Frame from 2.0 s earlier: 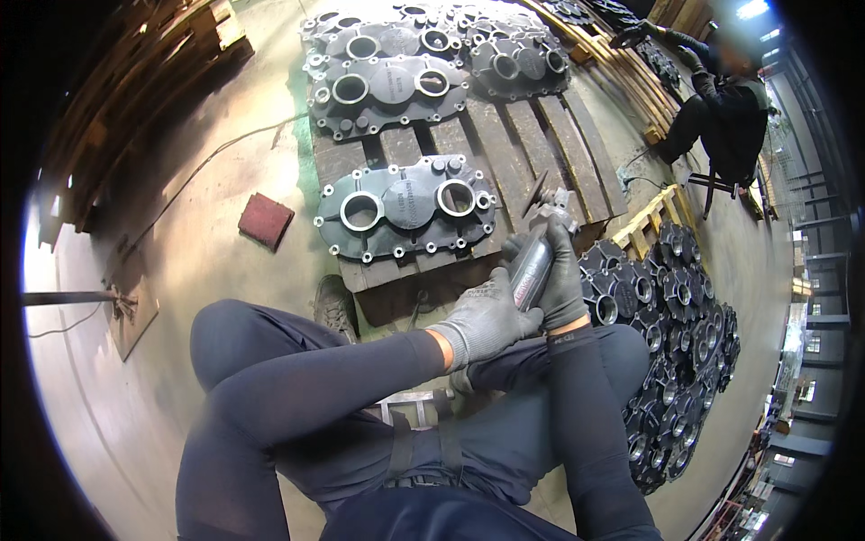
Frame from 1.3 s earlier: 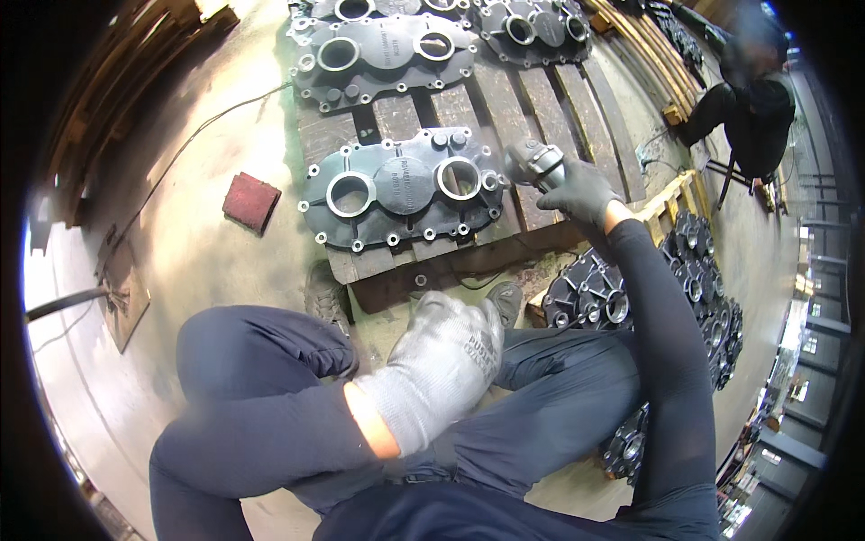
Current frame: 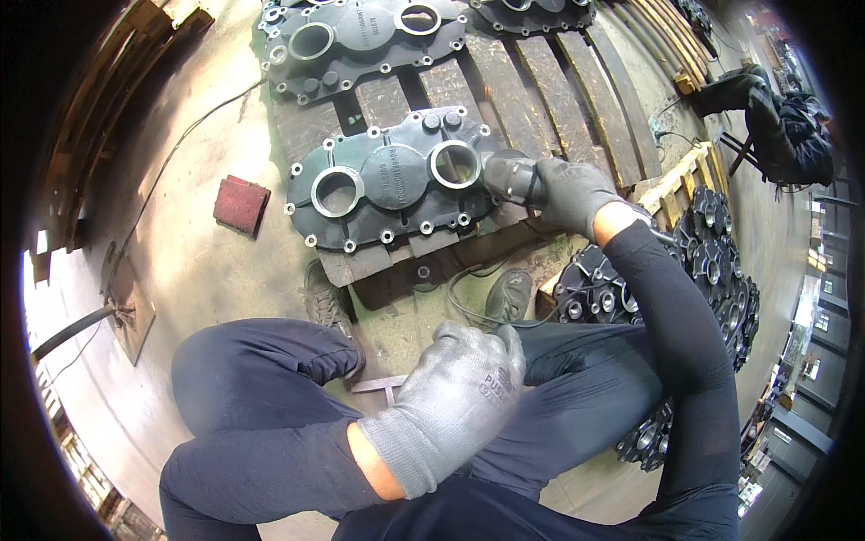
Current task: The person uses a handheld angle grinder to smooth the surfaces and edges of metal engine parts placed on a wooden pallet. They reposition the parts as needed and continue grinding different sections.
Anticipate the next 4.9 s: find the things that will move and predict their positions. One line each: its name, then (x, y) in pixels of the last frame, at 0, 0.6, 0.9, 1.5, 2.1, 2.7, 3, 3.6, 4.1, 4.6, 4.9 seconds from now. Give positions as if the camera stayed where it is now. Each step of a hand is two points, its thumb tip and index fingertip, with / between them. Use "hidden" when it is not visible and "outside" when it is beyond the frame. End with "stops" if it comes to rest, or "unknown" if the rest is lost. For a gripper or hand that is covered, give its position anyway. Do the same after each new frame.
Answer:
corded angle grinder: (538, 187) (549, 159) (548, 156) (568, 213) (559, 210) (532, 205) (497, 198) (474, 233) (520, 169) (510, 191) (482, 253)
left hand: (484, 384)/(498, 327) (480, 385)/(496, 325) (486, 375)/(502, 317) (482, 379)/(499, 326) (490, 380)/(496, 344) (459, 387)/(471, 343) (448, 389)/(461, 337) (449, 395)/(455, 349) (475, 390)/(490, 343) (454, 384)/(469, 340) (452, 411)/(461, 378)
right hand: (552, 208)/(549, 181) (533, 183)/(545, 158) (535, 181)/(547, 161) (542, 199)/(543, 212) (537, 201)/(534, 207) (503, 196)/(509, 202) (456, 188)/(473, 190) (476, 265)/(481, 222) (493, 188)/(500, 168) (476, 181)/(482, 183) (451, 229)/(459, 236)

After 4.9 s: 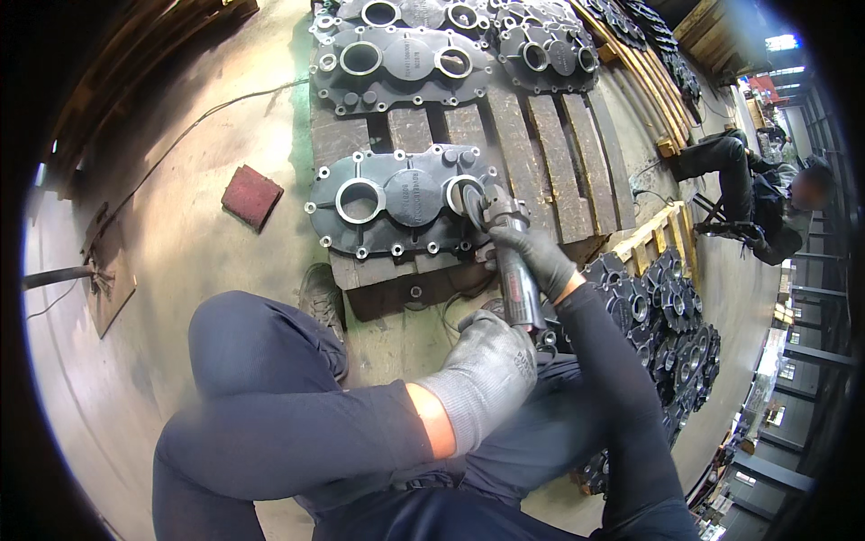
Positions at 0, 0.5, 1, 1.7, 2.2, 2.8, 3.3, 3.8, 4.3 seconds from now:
corded angle grinder: (511, 252) (496, 264) (460, 284) (506, 254) (608, 236) (745, 276) (753, 256) (743, 230) (734, 238)
left hand: (494, 366)/(502, 339) (468, 384)/(476, 355) (468, 389)/(472, 368) (533, 371)/(532, 328) (580, 368)/(579, 328) (626, 338)/(617, 303) (782, 247)/(732, 238) (754, 246)/(734, 224) (752, 258)/(723, 226)
right hand: (493, 228)/(490, 239) (484, 238)/(481, 241) (449, 280)/(446, 281) (502, 275)/(524, 244) (596, 246)/(611, 239) (771, 253)/(734, 243) (777, 234)/(751, 228) (759, 203)/(738, 199) (751, 209)/(722, 205)

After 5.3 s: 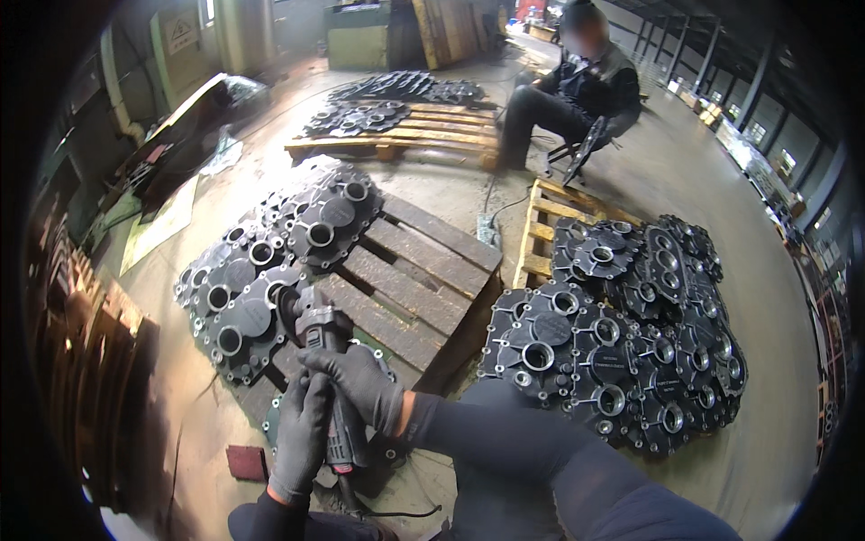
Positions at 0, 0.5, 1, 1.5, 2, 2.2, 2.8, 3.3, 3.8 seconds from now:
corded angle grinder: (326, 371) (317, 383) (315, 384) (313, 382) (315, 374) (324, 364) (363, 351) (337, 363) (325, 402)
left hand: (319, 376)/(326, 371) (310, 387)/(315, 376) (309, 389)/(314, 383) (308, 390)/(316, 381) (328, 407)/(346, 414) (338, 402)/(346, 409) (384, 380)/(385, 392) (365, 397)/(364, 403) (352, 441)/(330, 428)
right hand: (303, 354)/(304, 366) (295, 362)/(297, 370) (293, 366)/(296, 378) (291, 365)/(298, 378) (297, 357)/(301, 366) (302, 353)/(305, 359) (335, 335)/(339, 335) (313, 350)/(317, 352) (306, 386)/(311, 384)

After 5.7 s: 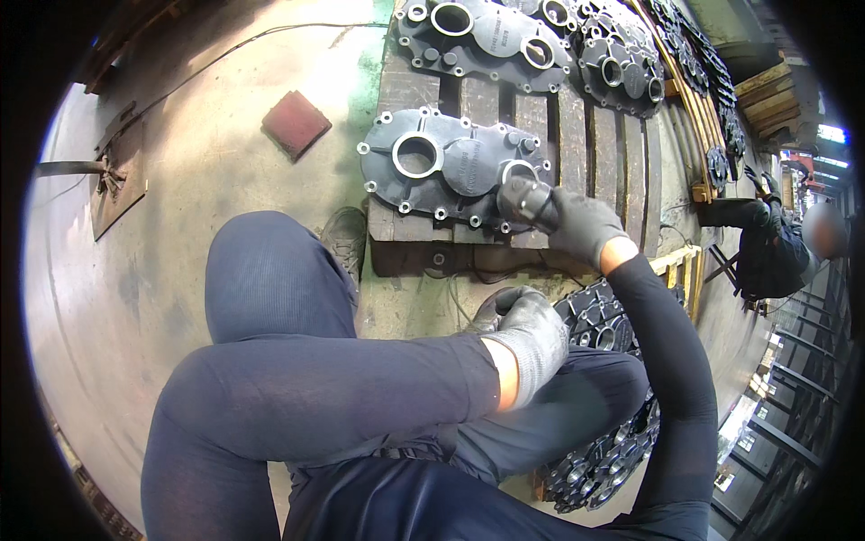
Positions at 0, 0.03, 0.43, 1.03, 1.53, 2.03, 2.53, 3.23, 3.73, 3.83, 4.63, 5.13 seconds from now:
corded angle grinder: (551, 214) (556, 221) (555, 208) (454, 180) (413, 179) (403, 202) (405, 169) (422, 268) (416, 246) (419, 246) (376, 260) (405, 232)
left hand: (520, 360)/(522, 347) (518, 359)/(520, 346) (506, 367)/(508, 355) (459, 379)/(469, 366) (446, 378)/(451, 366) (433, 374)/(432, 366) (453, 363)/(447, 350) (465, 403)/(479, 391) (462, 377)/(473, 374) (461, 375)/(471, 371) (455, 378)/(460, 369) (464, 367)/(459, 368)
right hand: (556, 240)/(565, 207) (556, 245)/(566, 211) (541, 209)/(547, 200) (425, 173)/(437, 171) (386, 166)/(397, 170) (379, 224)/(407, 188) (396, 196)/(408, 162) (403, 265)/(418, 254) (402, 234)/(411, 231) (405, 232)/(414, 230) (360, 257)/(370, 248) (396, 255)/(420, 219)

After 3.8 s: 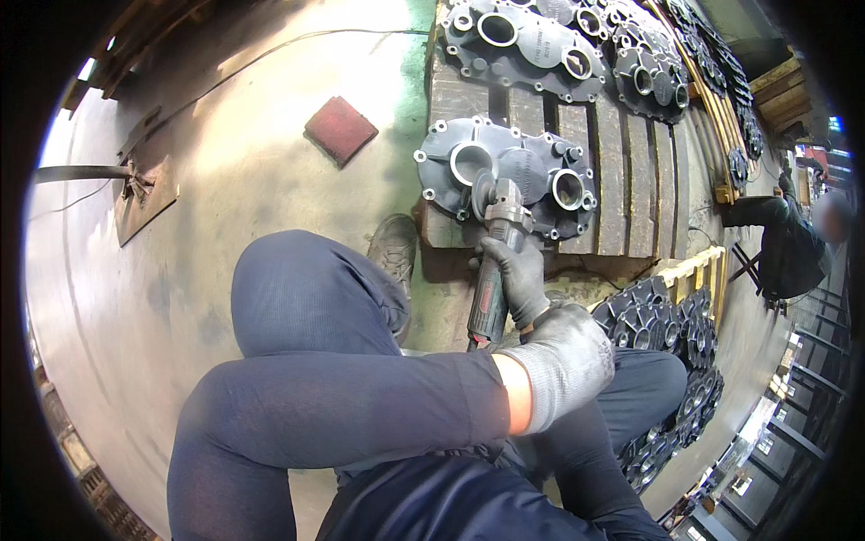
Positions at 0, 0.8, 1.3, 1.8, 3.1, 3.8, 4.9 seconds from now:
corded angle grinder: (499, 253) (459, 267) (485, 240) (553, 263) (603, 283) (605, 280) (596, 269)
left hand: (557, 372)/(562, 368) (549, 376)/(550, 367) (557, 365)/(551, 366) (561, 376)/(561, 371) (617, 344)/(617, 334) (620, 331)/(621, 317) (614, 323)/(621, 303)
right hand: (487, 240)/(492, 238) (446, 264)/(451, 256) (477, 262)/(498, 228) (533, 286)/(560, 261) (593, 292)/(610, 275) (594, 286)/(609, 270) (588, 276)/(603, 261)

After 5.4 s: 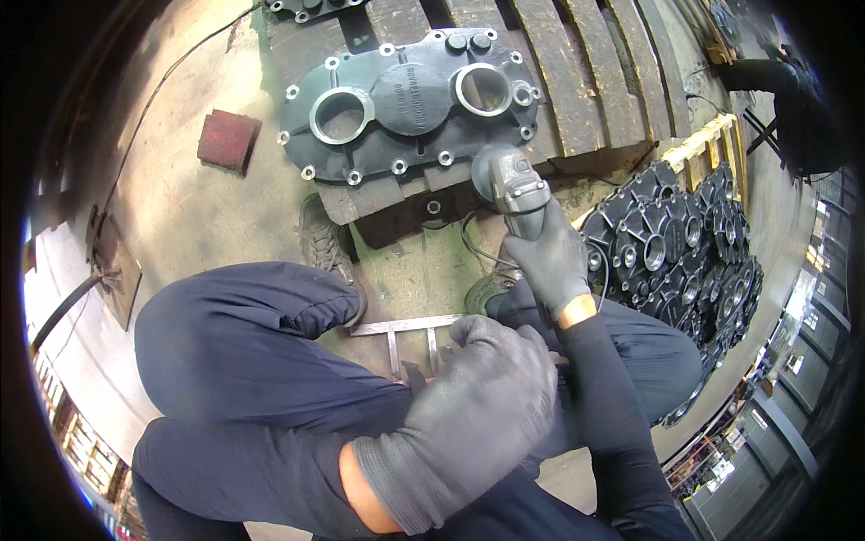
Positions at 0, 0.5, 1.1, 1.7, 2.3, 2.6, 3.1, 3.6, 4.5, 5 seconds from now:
corded angle grinder: (528, 220) (546, 228) (535, 230) (518, 206) (580, 203) (578, 192) (580, 185) (580, 189) (589, 206) (581, 201)
left hand: (500, 375)/(508, 342) (506, 362)/(509, 343) (512, 370)/(514, 347) (496, 367)/(494, 360) (534, 361)/(537, 338) (539, 360)/(543, 330) (543, 352)/(542, 333) (543, 359)/(547, 339) (527, 377)/(531, 354) (537, 363)/(540, 336)
right hand: (514, 237)/(540, 210) (529, 245)/(553, 215) (523, 251)/(545, 223) (513, 230)/(535, 204) (562, 220)/(585, 199) (564, 210)/(586, 190) (565, 203)/(587, 183) (568, 207)/(591, 188) (568, 219)/(595, 198) (566, 216)/(587, 198)

